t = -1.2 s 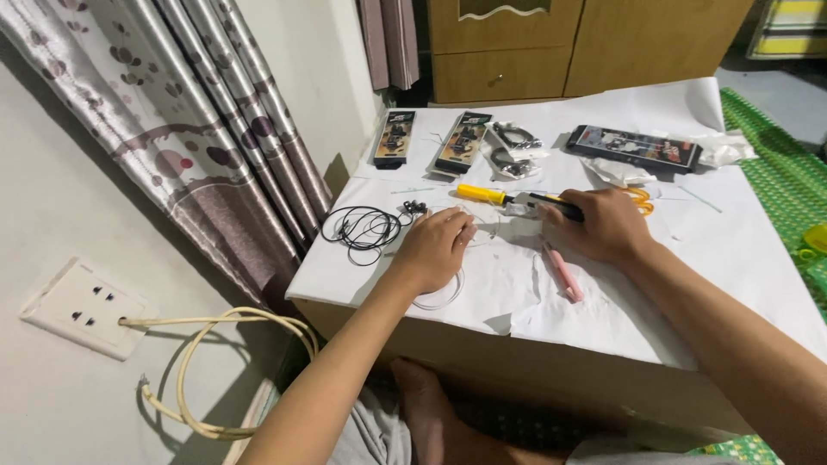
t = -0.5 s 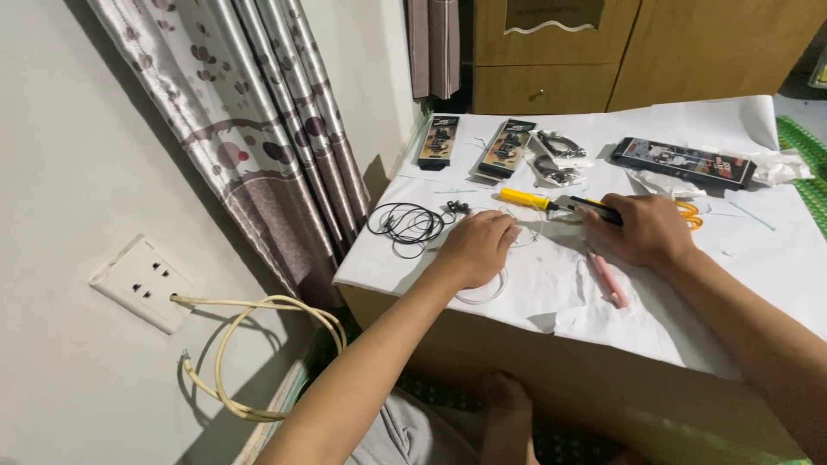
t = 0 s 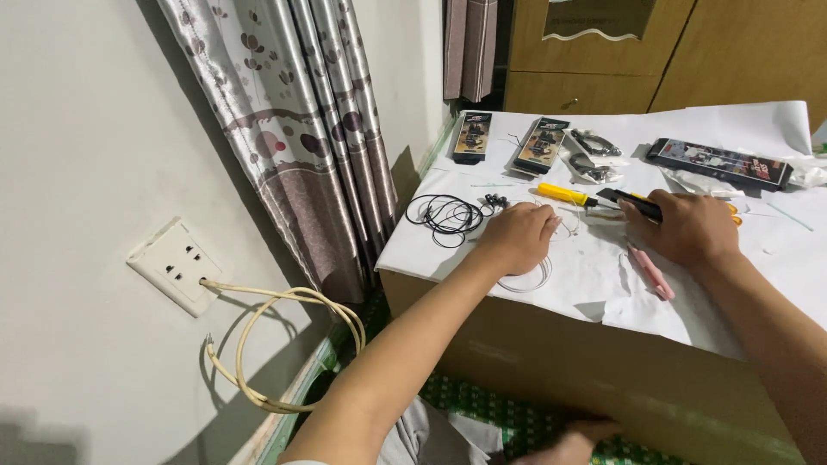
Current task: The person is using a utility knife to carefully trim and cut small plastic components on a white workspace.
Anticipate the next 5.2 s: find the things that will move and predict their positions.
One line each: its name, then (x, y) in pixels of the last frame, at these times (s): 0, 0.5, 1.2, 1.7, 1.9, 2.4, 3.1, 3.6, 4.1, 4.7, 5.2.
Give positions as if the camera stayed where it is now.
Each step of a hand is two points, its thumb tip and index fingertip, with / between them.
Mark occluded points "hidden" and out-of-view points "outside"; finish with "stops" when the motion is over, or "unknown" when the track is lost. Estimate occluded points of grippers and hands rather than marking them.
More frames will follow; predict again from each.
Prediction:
black and yellow utility knife: (637, 205) (645, 201) (645, 197) (652, 197) (654, 200) (646, 208) (652, 207) (666, 235) (703, 266) (702, 280) (760, 294)
white earphone cable: (540, 262) (546, 259) (542, 260) (543, 264) (541, 267) (539, 268) (530, 271) (532, 278) (534, 279) (529, 277) (526, 279)
left hand: (553, 219)/(544, 225) (555, 221)/(546, 224) (554, 222)/(547, 224) (555, 224)/(547, 228) (558, 223)/(548, 229) (558, 225)/(547, 232) (547, 229)/(535, 241) (558, 233)/(550, 239) (558, 235)/(552, 241) (556, 229)/(549, 237) (552, 233)/(543, 243)
right hand: (628, 207)/(657, 216) (633, 197)/(662, 212) (625, 203)/(652, 208) (639, 198)/(671, 214) (641, 208)/(676, 215) (642, 216)/(673, 223) (651, 218)/(669, 225) (669, 252)/(705, 252) (681, 270)/(744, 311) (680, 286)/(748, 313) (724, 298)/(736, 298)

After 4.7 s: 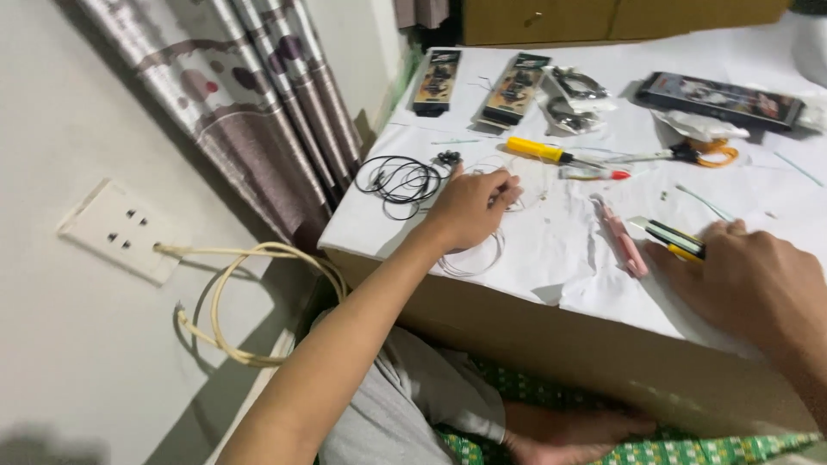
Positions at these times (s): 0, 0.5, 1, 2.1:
black and yellow utility knife: (676, 240) (737, 252) (653, 182) (661, 167)
white earphone cable: (486, 247) (482, 249) (487, 251) (499, 220)
left hand: (515, 191)/(508, 198) (509, 196)/(502, 206) (506, 184)/(503, 182) (598, 138)/(603, 136)
right hand: (651, 249)/(722, 275) (698, 257)/(711, 257) (648, 186)/(641, 158) (634, 172)/(648, 178)

